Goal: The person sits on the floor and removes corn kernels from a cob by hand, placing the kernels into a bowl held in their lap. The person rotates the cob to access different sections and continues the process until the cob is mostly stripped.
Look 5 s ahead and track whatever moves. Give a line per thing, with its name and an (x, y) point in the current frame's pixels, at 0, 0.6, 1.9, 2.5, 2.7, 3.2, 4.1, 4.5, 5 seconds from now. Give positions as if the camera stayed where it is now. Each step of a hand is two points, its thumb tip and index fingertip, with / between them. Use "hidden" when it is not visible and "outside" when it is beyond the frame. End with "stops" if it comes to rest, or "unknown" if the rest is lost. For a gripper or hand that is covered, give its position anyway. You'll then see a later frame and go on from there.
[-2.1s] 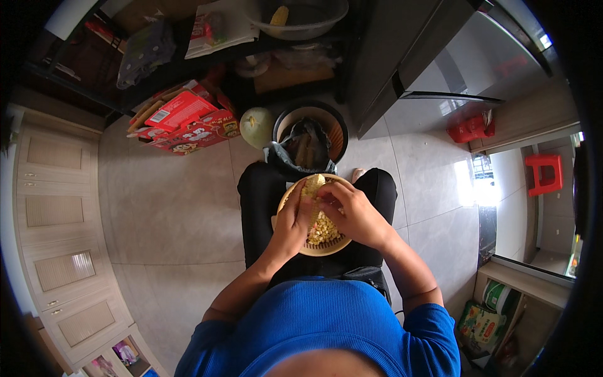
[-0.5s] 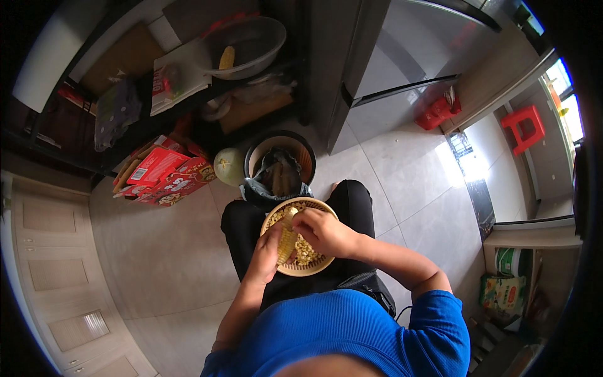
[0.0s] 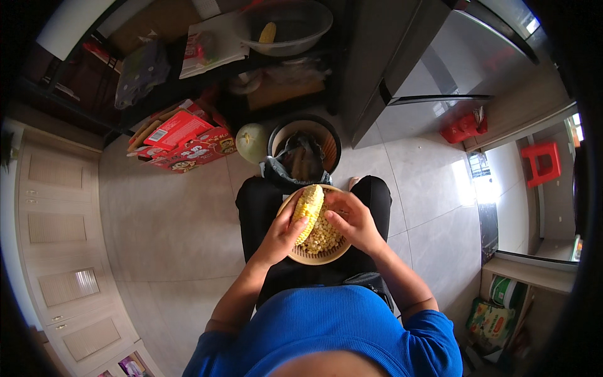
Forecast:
partly shelled yellow corn cob: (307, 213) (305, 204) (293, 207) (297, 208) (297, 208) (299, 208) (296, 210) (296, 205) (304, 203)
left hand: (306, 218)/(303, 191) (310, 215)/(301, 188) (292, 185)/(288, 184) (294, 185)/(289, 184) (296, 184)/(290, 183) (297, 185)/(293, 185) (292, 185)/(289, 185) (293, 182)/(289, 181) (302, 183)/(294, 182)
right hand: (326, 218)/(325, 203) (323, 202)/(322, 193) (310, 223)/(312, 212) (313, 215)/(311, 211) (314, 212)/(312, 209) (310, 215)/(314, 214) (321, 225)/(320, 226) (317, 224)/(317, 215) (332, 223)/(330, 216)

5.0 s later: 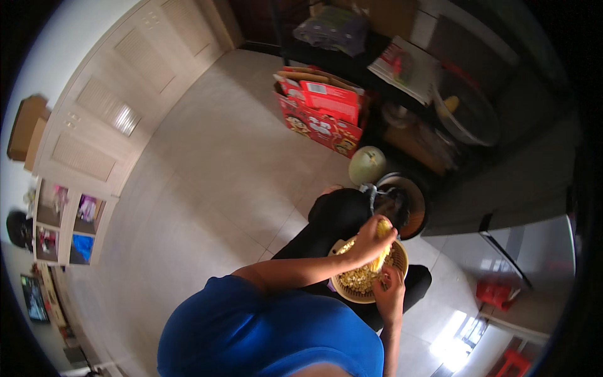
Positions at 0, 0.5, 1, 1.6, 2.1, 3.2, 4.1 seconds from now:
left hand: (395, 231)/(389, 225) (394, 245)/(387, 238) (391, 225)/(391, 221) (382, 229)/(379, 226) (384, 228)/(381, 227) (395, 223)/(393, 218) (395, 227)/(393, 220)
right hand: (382, 276)/(385, 269) (383, 267)/(384, 263) (394, 270)/(400, 255) (376, 261)/(376, 260) (377, 267)/(377, 264) (379, 262)/(383, 257) (378, 256)/(386, 250)

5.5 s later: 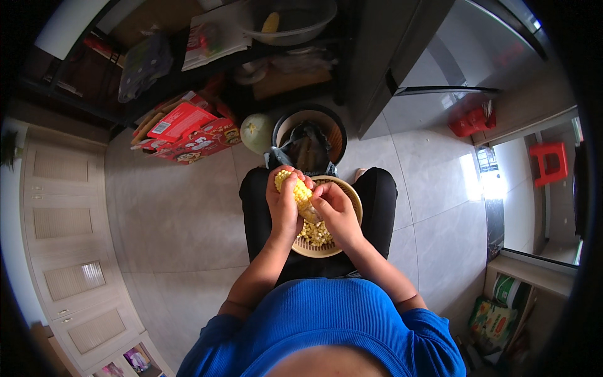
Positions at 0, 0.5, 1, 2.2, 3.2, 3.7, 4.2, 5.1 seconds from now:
right hand: (313, 198)/(314, 196) (314, 206)/(317, 197) (318, 210)/(321, 203) (319, 211)/(322, 203) (320, 214)/(320, 204) (325, 215)/(322, 213) (317, 201)/(311, 194) (314, 205)/(317, 188)

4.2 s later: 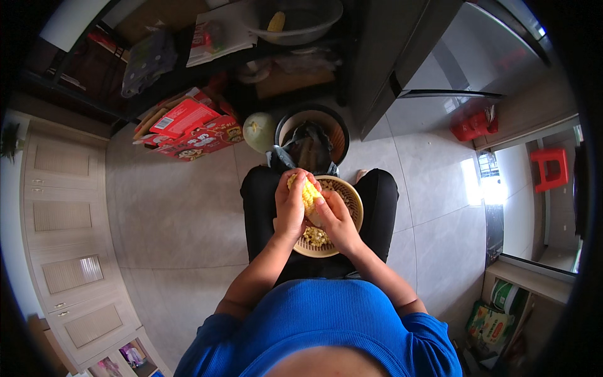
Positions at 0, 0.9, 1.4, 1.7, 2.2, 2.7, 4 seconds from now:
partly shelled yellow corn cob: (309, 197) (311, 192) (303, 186) (305, 185) (322, 197) (317, 206) (312, 205)
left hand: (301, 174)/(305, 173) (292, 172)/(299, 169) (291, 174)/(291, 170) (298, 172)/(301, 171) (324, 215)/(312, 199) (326, 225)/(317, 191) (323, 226)/(312, 188)
right hand: (318, 201)/(312, 194) (315, 204)/(319, 188) (320, 203)/(326, 194) (323, 199)/(326, 191) (335, 203)/(336, 202) (333, 208)/(331, 207) (335, 215)/(335, 205)

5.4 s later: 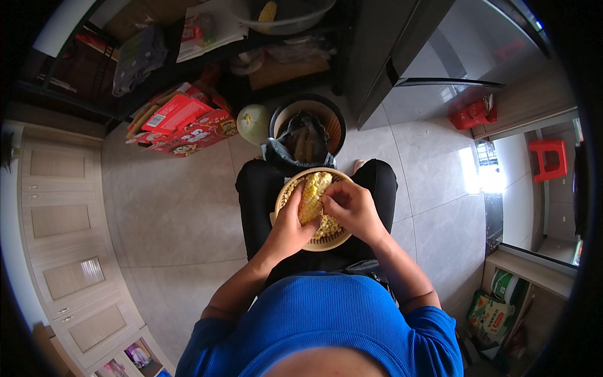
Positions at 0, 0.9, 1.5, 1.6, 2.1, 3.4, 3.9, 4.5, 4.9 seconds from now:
partly shelled yellow corn cob: (314, 198) (319, 195) (314, 195) (316, 197) (318, 200) (315, 197) (319, 199) (318, 203) (295, 193)
left hand: (319, 218)/(306, 179) (317, 215)/(307, 175) (323, 214)/(313, 177) (323, 216)/(311, 178) (315, 219)/(311, 180) (317, 219)/(314, 183) (321, 223)/(316, 187) (321, 225)/(314, 193) (305, 211)/(300, 185)
right hand: (326, 199)/(326, 196) (322, 201)/(325, 183) (325, 204)/(325, 182) (323, 205)/(324, 181) (325, 206)/(322, 184) (323, 206)/(319, 187) (325, 206)/(322, 193) (324, 209)/(322, 199) (329, 219)/(321, 207)

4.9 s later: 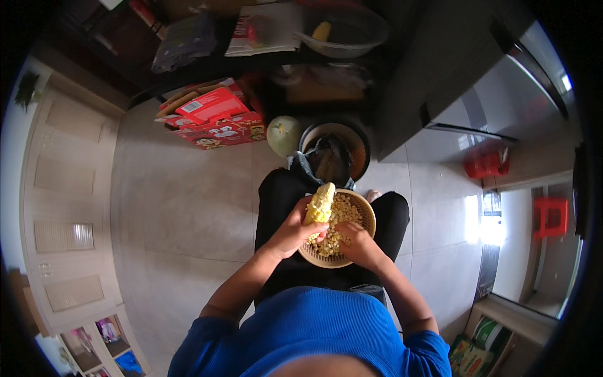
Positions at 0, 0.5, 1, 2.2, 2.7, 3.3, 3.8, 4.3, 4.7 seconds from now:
partly shelled yellow corn cob: (319, 207) (330, 221) (320, 210) (320, 212) (315, 215) (314, 207) (321, 213) (316, 206) (314, 212)
left hand: (327, 226)/(325, 202) (325, 222)/(339, 212) (313, 185)/(313, 187) (323, 185)/(319, 189) (317, 197)/(311, 194) (316, 190)/(307, 186) (325, 195)/(317, 190) (318, 190)/(310, 188) (310, 188)/(309, 193)
right hand: (342, 238)/(337, 227) (353, 217)/(355, 189) (339, 229)/(338, 216) (331, 222)/(328, 222) (334, 226)/(331, 223) (328, 220)/(326, 220) (335, 221)/(334, 223) (327, 225)/(331, 220) (339, 225)/(337, 224)

